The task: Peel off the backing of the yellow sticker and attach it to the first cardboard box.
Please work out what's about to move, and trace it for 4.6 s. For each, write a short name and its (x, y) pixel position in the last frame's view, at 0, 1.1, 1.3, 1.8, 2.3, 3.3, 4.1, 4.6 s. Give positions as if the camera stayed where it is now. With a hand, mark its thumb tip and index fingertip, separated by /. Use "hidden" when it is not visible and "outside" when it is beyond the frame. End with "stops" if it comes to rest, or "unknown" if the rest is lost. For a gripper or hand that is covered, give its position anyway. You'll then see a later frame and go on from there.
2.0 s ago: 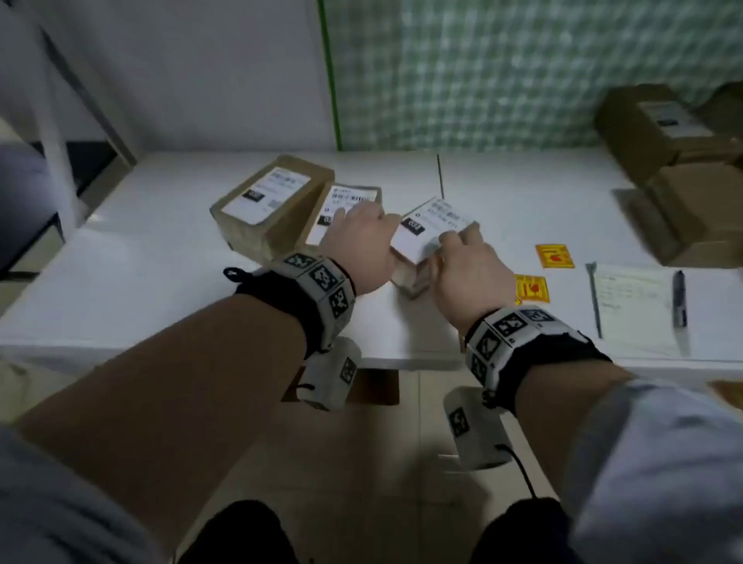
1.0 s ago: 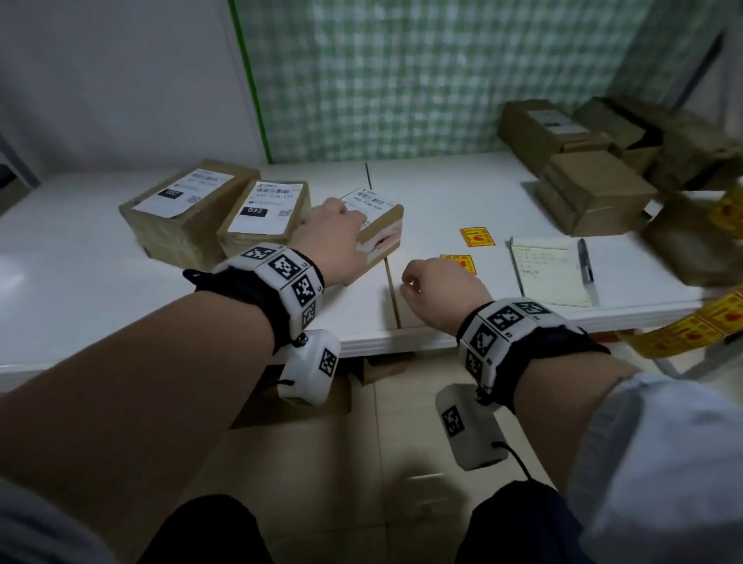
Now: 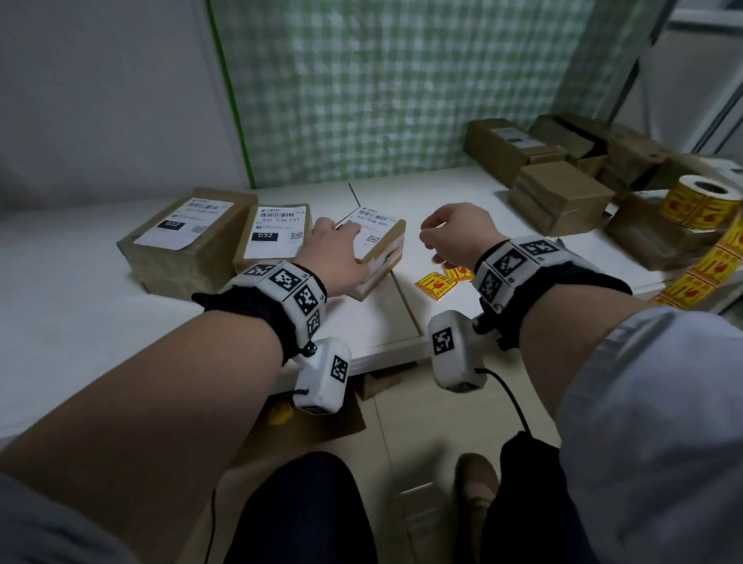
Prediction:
yellow fragile sticker: (435, 284) (431, 284) (426, 280) (428, 276) (406, 285) (381, 259) (383, 253) (400, 264)
left hand: (366, 267)/(355, 229) (382, 280)/(346, 252) (373, 273)/(343, 241) (372, 250)/(368, 224) (397, 272)/(402, 250) (365, 256)/(378, 246) (373, 266)/(387, 255) (394, 263)/(399, 264)
right hand: (430, 232)/(420, 232) (448, 279)/(442, 270) (435, 281)/(434, 275) (426, 287)/(423, 260) (401, 298)/(404, 276) (393, 276)/(392, 280) (395, 266)/(397, 271) (395, 264)/(400, 269)

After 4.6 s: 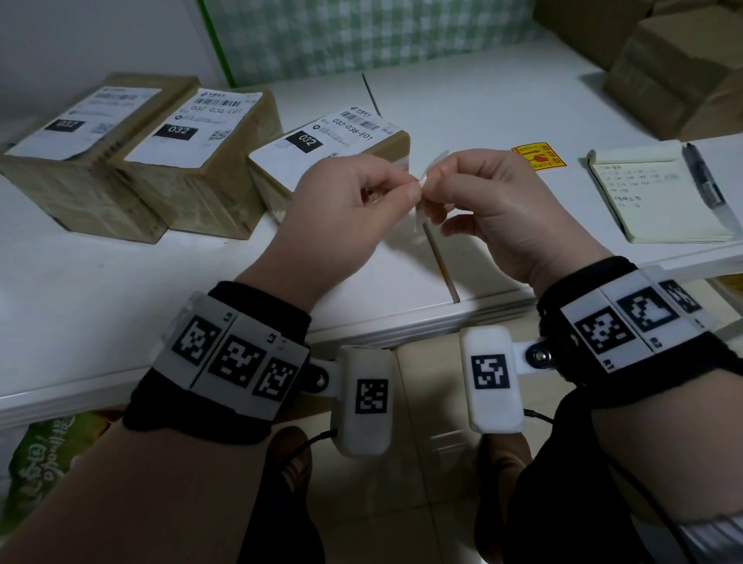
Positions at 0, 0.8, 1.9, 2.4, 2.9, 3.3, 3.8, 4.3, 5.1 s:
small cardboard box with white tape: (326, 157) (326, 157) (326, 157) (326, 157) (326, 157) (326, 157) (326, 157) (337, 155) (347, 170)
yellow fragile sticker: (425, 186) (407, 213) (404, 169) (402, 171) (388, 146) (378, 141) (419, 175) (442, 127) (422, 124)
white sticker backing paper: hidden hidden (421, 175) (414, 176) (435, 163) (483, 181) hidden hidden hidden
left hand: (415, 184)/(424, 186) (409, 189)/(415, 205) (394, 172)/(405, 186) (396, 179)/(406, 188) (369, 153)/(380, 161) (364, 148)/(368, 168) (407, 169)/(402, 179) (378, 161)/(340, 105) (317, 153)/(295, 121)
right hand: (418, 187)/(424, 195) (406, 184)/(417, 198) (423, 166)/(431, 177) (416, 176)/(426, 181) (455, 165)/(465, 162) (488, 164)/(490, 166) (430, 139)/(440, 184) (459, 145)/(474, 148) (443, 127)/(440, 134)

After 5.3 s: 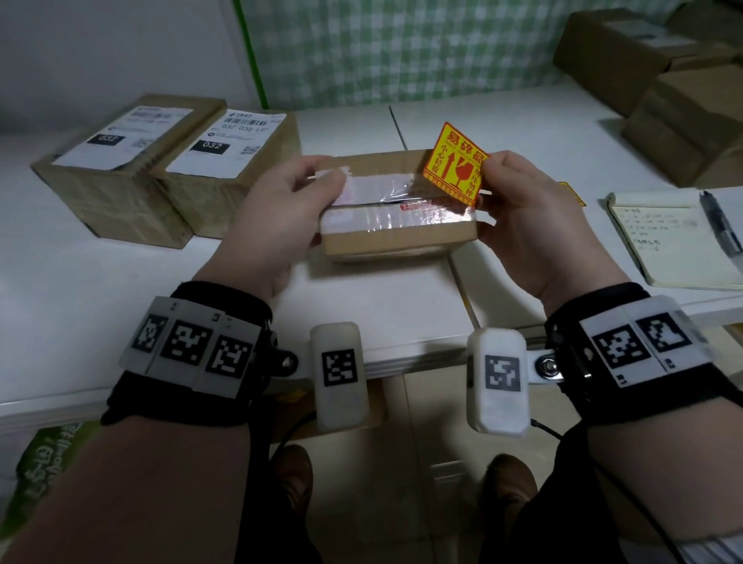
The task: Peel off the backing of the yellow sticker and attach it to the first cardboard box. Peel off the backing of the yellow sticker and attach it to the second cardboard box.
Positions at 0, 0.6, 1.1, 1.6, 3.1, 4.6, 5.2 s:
small cardboard box with white tape: (396, 205) (399, 209) (399, 210) (399, 210) (394, 208) (407, 207) (425, 121)
medium brown cardboard box: (226, 169) (226, 169) (226, 169) (226, 169) (226, 169) (226, 169) (210, 145)
yellow fragile sticker: (455, 164) (440, 205) (438, 206) (436, 206) (422, 202) (438, 202) (427, 162)
left hand: (351, 170)/(353, 162) (387, 216)/(401, 176) (389, 227)/(403, 170) (388, 228)/(405, 181) (397, 242)/(380, 156) (386, 274)/(385, 158) (296, 134)/(278, 95)
right hand: (474, 164)/(474, 177) (457, 174)/(465, 194) (456, 169)/(463, 189) (449, 177)/(457, 184) (371, 272)/(409, 171) (412, 198)/(455, 127) (438, 170)/(478, 99)

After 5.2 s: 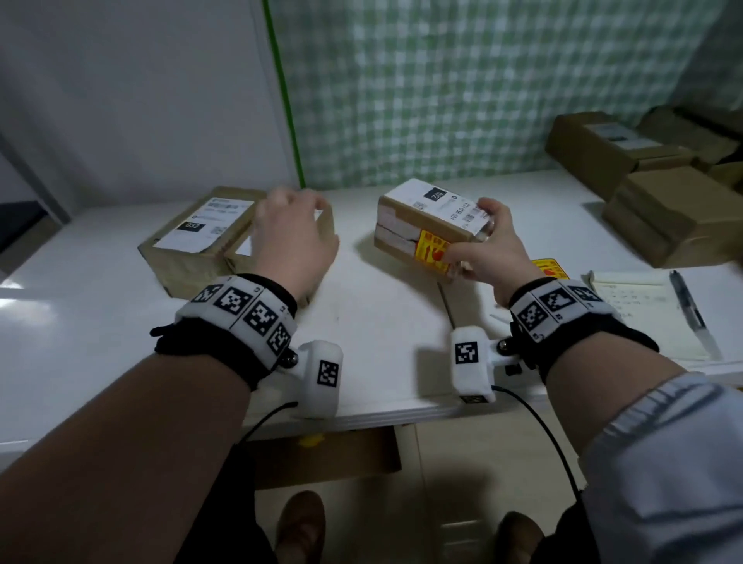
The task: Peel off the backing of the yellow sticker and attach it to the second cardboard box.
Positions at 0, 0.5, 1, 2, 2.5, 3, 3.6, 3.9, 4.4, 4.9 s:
small cardboard box with white tape: (432, 226) (442, 226) (448, 232) stops
medium brown cardboard box: (279, 247) (295, 252) (381, 299) (403, 300) (388, 306) (377, 315) stops
yellow fragile sticker: (434, 251) (456, 245) (464, 254) stops
yellow fragile sticker: (530, 307) (530, 307) (530, 307) (519, 295) (501, 267) (416, 285) (417, 297) (457, 313) (454, 308) (437, 304)
left hand: (335, 232)/(323, 203) (323, 257)/(280, 219) (407, 301)/(375, 259) (433, 295)/(422, 255) (430, 276)/(427, 239) (412, 286)/(391, 256) (413, 296)/(398, 270) (443, 317)/(457, 305) (443, 312)/(451, 325) (421, 302)/(432, 317)
right hand: (443, 256)/(475, 202) (463, 236)/(493, 220) (513, 276)/(513, 279) (526, 304)/(523, 301) (510, 281)/(514, 269) (456, 290)/(454, 287) (444, 319)/(445, 326) (449, 318)/(451, 327) (445, 321)/(445, 331) (463, 310)/(458, 316)

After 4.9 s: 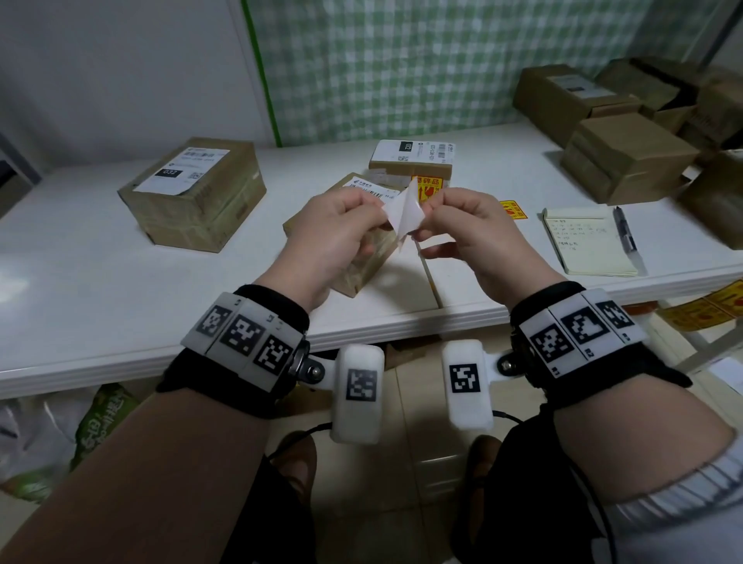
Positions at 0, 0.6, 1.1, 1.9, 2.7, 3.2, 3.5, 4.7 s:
medium brown cardboard box: (346, 230) (346, 230) (346, 230) (346, 230) (346, 230) (354, 229) (388, 235) (383, 245)
yellow fragile sticker: (398, 213) (405, 209) (390, 193) (433, 216) (420, 214) (444, 215) (447, 200) (415, 233)
white sticker backing paper: (413, 213) (417, 205) (426, 200) (475, 244) hidden hidden hidden hidden
left hand: (385, 216)/(394, 223) (402, 217)/(401, 217) (375, 197)/(379, 203) (416, 222)/(415, 214) (384, 205)/(396, 176) (364, 253)/(315, 194) (352, 207)/(334, 195) (408, 267)/(374, 197)
right hand: (421, 220)/(417, 225) (406, 217)/(412, 224) (440, 212)/(448, 213) (486, 229)/(481, 235) (437, 217)/(452, 202) (462, 220)/(469, 206) (467, 203)/(474, 187) (429, 219)/(437, 203)

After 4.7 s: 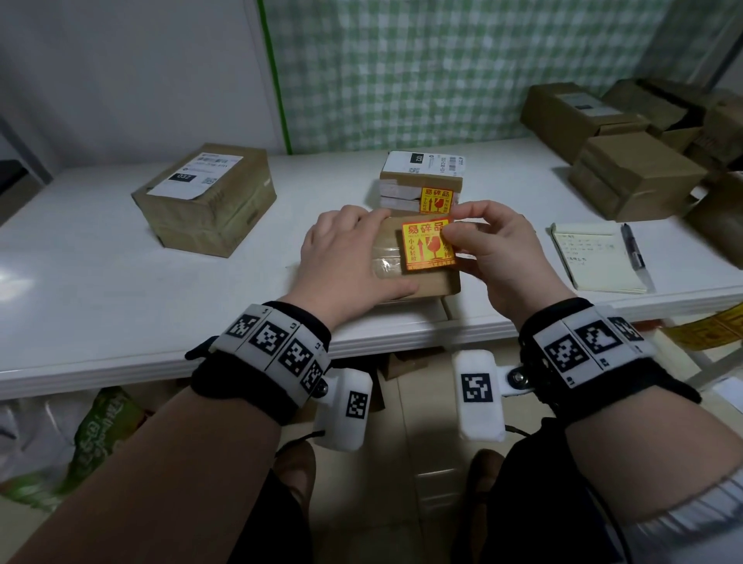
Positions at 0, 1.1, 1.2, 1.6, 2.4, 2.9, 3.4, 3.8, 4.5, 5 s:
medium brown cardboard box: (397, 256) (397, 257) (396, 257) (396, 256) (390, 253) (384, 255) (374, 256) (377, 255) (355, 223) (324, 191)
yellow fragile sticker: (428, 244) (424, 251) (424, 251) (423, 251) (416, 247) (410, 249) (424, 239) (406, 230) (378, 215) (344, 190)
left hand: (420, 278)/(388, 207) (424, 281)/(388, 209) (423, 280)/(387, 208) (423, 281)/(389, 209) (407, 299)/(386, 209) (389, 308)/(377, 215) (374, 298)/(376, 219) (385, 308)/(379, 219) (354, 272)/(330, 193) (316, 232)/(311, 160)
right hand: (443, 231)/(451, 216) (438, 234)/(445, 224) (439, 235)/(446, 223) (442, 236)/(444, 229) (409, 254)/(435, 200) (385, 258)/(419, 201) (357, 263)/(382, 205) (371, 265)/(398, 204) (435, 229)/(455, 202) (398, 233)/(406, 230)

